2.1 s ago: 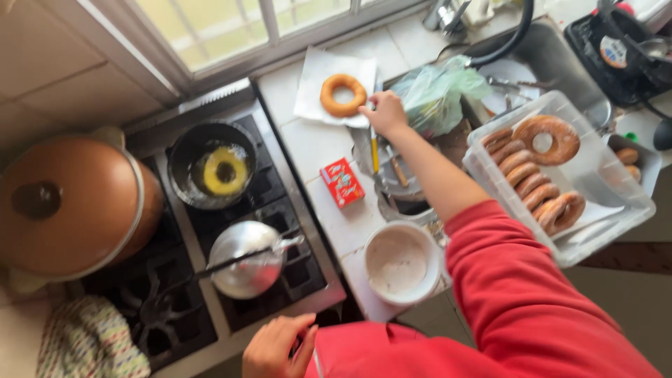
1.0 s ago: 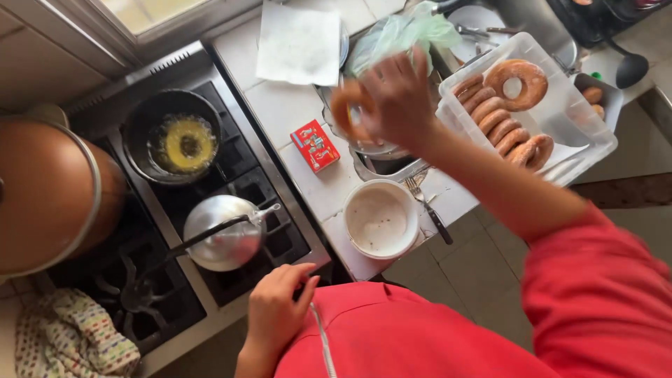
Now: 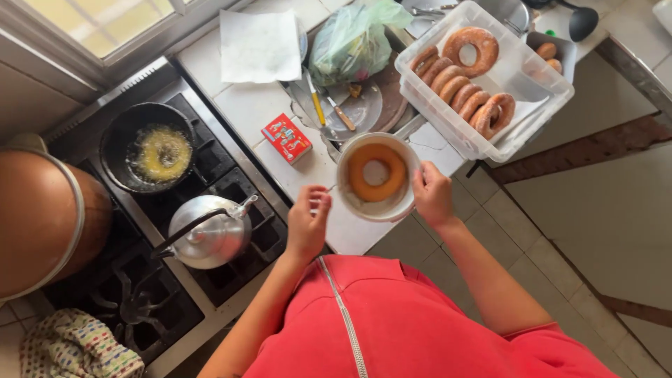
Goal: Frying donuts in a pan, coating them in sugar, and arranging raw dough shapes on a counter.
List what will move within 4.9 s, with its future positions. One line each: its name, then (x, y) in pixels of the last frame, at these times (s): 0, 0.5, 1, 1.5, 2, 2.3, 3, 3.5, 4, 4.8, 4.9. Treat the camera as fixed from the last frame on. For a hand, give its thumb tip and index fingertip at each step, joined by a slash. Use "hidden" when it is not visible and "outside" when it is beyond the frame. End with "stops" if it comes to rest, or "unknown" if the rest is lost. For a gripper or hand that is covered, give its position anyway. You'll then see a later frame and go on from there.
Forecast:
fried ring donut: (376, 172) (348, 184) (363, 151) (336, 185) (335, 162) (339, 158) (337, 164) (341, 157) (331, 194) (334, 154) (332, 165)
white plastic sugar bowl: (378, 176) (356, 181) (366, 147) (349, 179) (349, 159) (359, 155) (354, 160) (360, 148) (349, 191) (354, 157) (356, 165)
left hand: (333, 198)/(326, 194) (327, 198)/(313, 171) (314, 204)/(303, 150) (285, 194)/(292, 152) (305, 217)/(279, 145) (315, 218)/(278, 147) (309, 220)/(278, 150) (296, 223)/(272, 155) (287, 205)/(273, 159) (288, 234)/(286, 175) (295, 232)/(288, 177)
right hand: (414, 171)/(413, 169) (401, 179)/(399, 169) (392, 179)/(391, 154) (387, 192)/(380, 140) (378, 195)/(381, 149) (379, 197)/(382, 151) (381, 196)/(381, 148) (383, 195)/(385, 150) (389, 189)/(378, 140) (383, 203)/(383, 153) (385, 202)/(383, 150)

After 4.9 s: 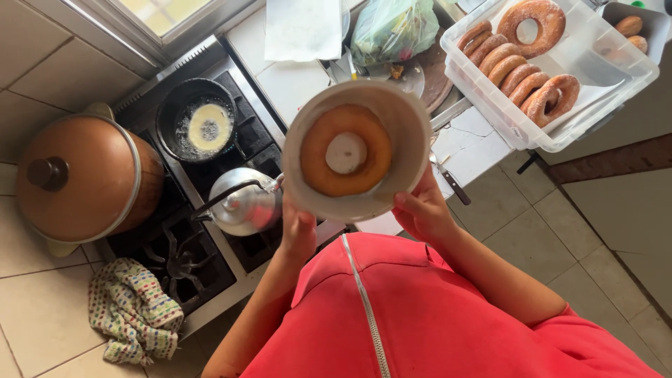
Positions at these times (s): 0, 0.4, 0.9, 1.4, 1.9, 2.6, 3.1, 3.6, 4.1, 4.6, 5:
fried ring donut: (345, 151) (341, 151) (362, 138) (364, 129) (344, 145) (358, 150) (353, 158) (364, 183) (364, 144) (362, 138) (347, 164)
white plastic sugar bowl: (356, 150) (348, 152) (361, 142) (373, 128) (347, 140) (351, 150) (362, 156) (368, 174) (372, 135) (363, 134) (358, 159)
left hand: (302, 214)/(306, 161) (301, 199)/(304, 164) (325, 207)/(314, 161) (316, 212)/(306, 146) (336, 192)/(318, 161) (352, 200)/(333, 173) (338, 198)/(339, 174) (305, 190)/(329, 184) (287, 188)/(314, 154) (332, 202)/(328, 164) (321, 198)/(315, 163)
right hand: (398, 193)/(403, 140) (400, 195)/(409, 126) (391, 200)/(394, 142) (404, 188)/(404, 141) (391, 184)/(400, 153) (359, 160)/(370, 154) (385, 151)/(379, 155) (413, 163)/(403, 142) (405, 172)/(403, 144) (398, 174)/(394, 148) (399, 185)/(385, 168)

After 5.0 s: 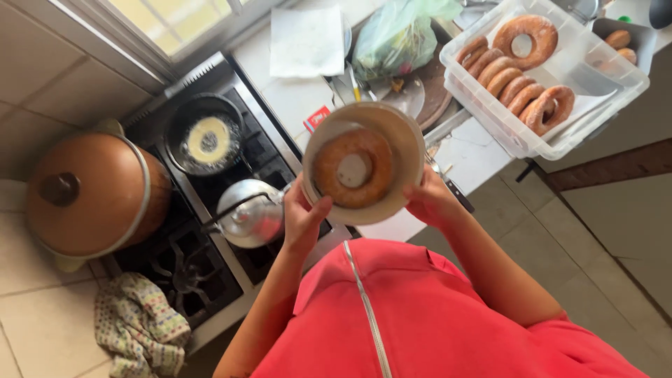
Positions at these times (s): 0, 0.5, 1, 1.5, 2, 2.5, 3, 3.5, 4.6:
fried ring donut: (353, 168) (365, 145) (350, 176) (363, 158) (351, 167) (359, 147) (361, 138) (337, 150) (346, 155)
white plastic sugar bowl: (363, 163) (373, 142) (357, 172) (363, 162) (357, 165) (363, 149) (365, 136) (343, 145) (359, 147)
left hand: (329, 200)/(321, 167) (335, 220)/(322, 163) (321, 209)/(318, 176) (304, 216)/(308, 161) (322, 202)/(322, 173) (342, 214)/(324, 167) (293, 205)/(295, 149) (325, 202)/(315, 173) (354, 198)/(329, 173)
right hand: (404, 187)/(389, 172) (395, 198)/(382, 163) (407, 197)/(390, 162) (393, 202)/(388, 163) (402, 199)/(388, 172) (397, 194)/(384, 160) (397, 185)/(385, 164) (384, 196)/(372, 176) (329, 177)/(354, 163)

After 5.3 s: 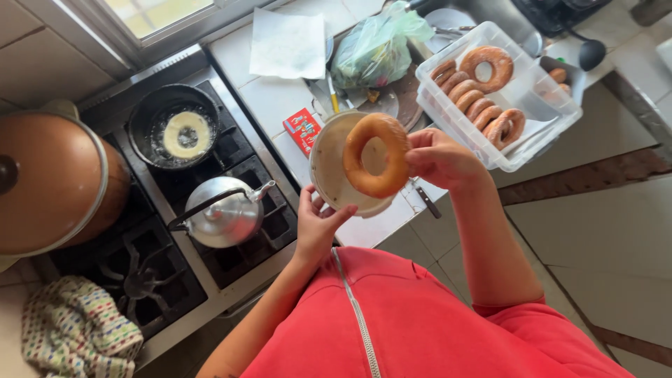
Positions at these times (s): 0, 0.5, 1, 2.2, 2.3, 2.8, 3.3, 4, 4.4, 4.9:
fried ring donut: (376, 155) (369, 185) (354, 203) (332, 207) (339, 196) (334, 189) (334, 199) (350, 195) (316, 194) (316, 190)
white plastic sugar bowl: (355, 165) (368, 195) (368, 209) (353, 195) (354, 188) (350, 183) (350, 187) (358, 196) (332, 175) (327, 184)
left hand: (352, 207)/(327, 183) (347, 233)/(336, 202) (330, 232)/(329, 197) (300, 224)/(317, 197) (305, 223)/(321, 196) (315, 223)/(326, 203) (314, 213)/(324, 199) (322, 217)/(333, 203) (302, 212)/(311, 203) (285, 220)/(292, 206)
right hand: (406, 155)/(395, 154) (371, 220)/(380, 211) (353, 239)/(363, 228) (338, 252)/(345, 231) (342, 241)/(352, 224) (356, 227)/(359, 220) (349, 226)/(359, 214) (354, 223)/(360, 209) (317, 230)/(335, 210) (339, 224)/(349, 219)

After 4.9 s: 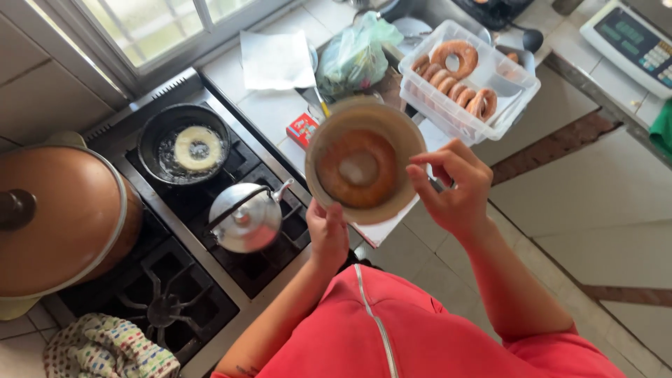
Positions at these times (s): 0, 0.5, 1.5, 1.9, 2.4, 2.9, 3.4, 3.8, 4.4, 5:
fried ring donut: (356, 168) (371, 185) (381, 195) (383, 187) (399, 173) (395, 170) (372, 197) (381, 178) (407, 153) (386, 166)
white plastic sugar bowl: (365, 160) (375, 177) (391, 193) (393, 188) (385, 180) (387, 180) (374, 193) (393, 169) (420, 148) (391, 164)
left hand: (333, 200)/(332, 190) (340, 213)/(343, 199) (355, 213)/(364, 208) (360, 211)/(362, 196) (357, 205)/(357, 192) (358, 204)/(360, 191) (331, 211)/(348, 194) (313, 201)/(344, 179) (319, 205)/(352, 184) (369, 222)/(360, 209)
right hand: (410, 166)/(417, 161) (403, 177)/(411, 164) (397, 229)/(403, 212) (391, 222)/(404, 208) (415, 165)/(415, 169) (400, 181)/(404, 181) (395, 189)/(413, 169) (429, 176)/(438, 142) (445, 180)/(447, 162) (428, 204)/(429, 165)

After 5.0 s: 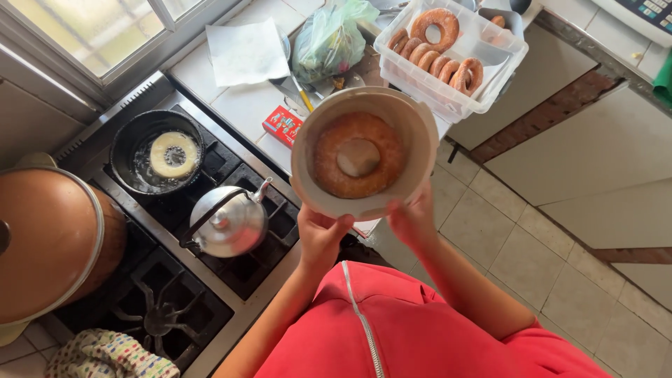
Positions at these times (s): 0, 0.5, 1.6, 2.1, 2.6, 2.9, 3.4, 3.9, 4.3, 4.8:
fried ring donut: (358, 156) (365, 136) (343, 155) (339, 152) (350, 148) (384, 143) (456, 61) (436, 21) (437, 19) (433, 29)
white plastic sugar bowl: (363, 153) (380, 132) (347, 146) (345, 156) (332, 154) (346, 154) (368, 143) (379, 109) (378, 106) (381, 95)
left hand: (346, 216)/(338, 202) (319, 217)/(318, 166) (334, 205)/(314, 168) (357, 207)/(322, 185) (347, 203)/(311, 181) (353, 202)/(322, 178) (364, 180)/(342, 166) (388, 141)/(359, 136) (391, 136)/(361, 133) (395, 124)/(367, 122)
right hand: (402, 194)/(403, 151) (427, 173)/(422, 133) (398, 170)/(389, 146) (317, 162)/(337, 159) (372, 139)/(379, 148) (420, 132)/(418, 141) (472, 66)/(467, 69) (435, 47)/(441, 34) (442, 22)/(453, 13) (443, 18)/(450, 16)

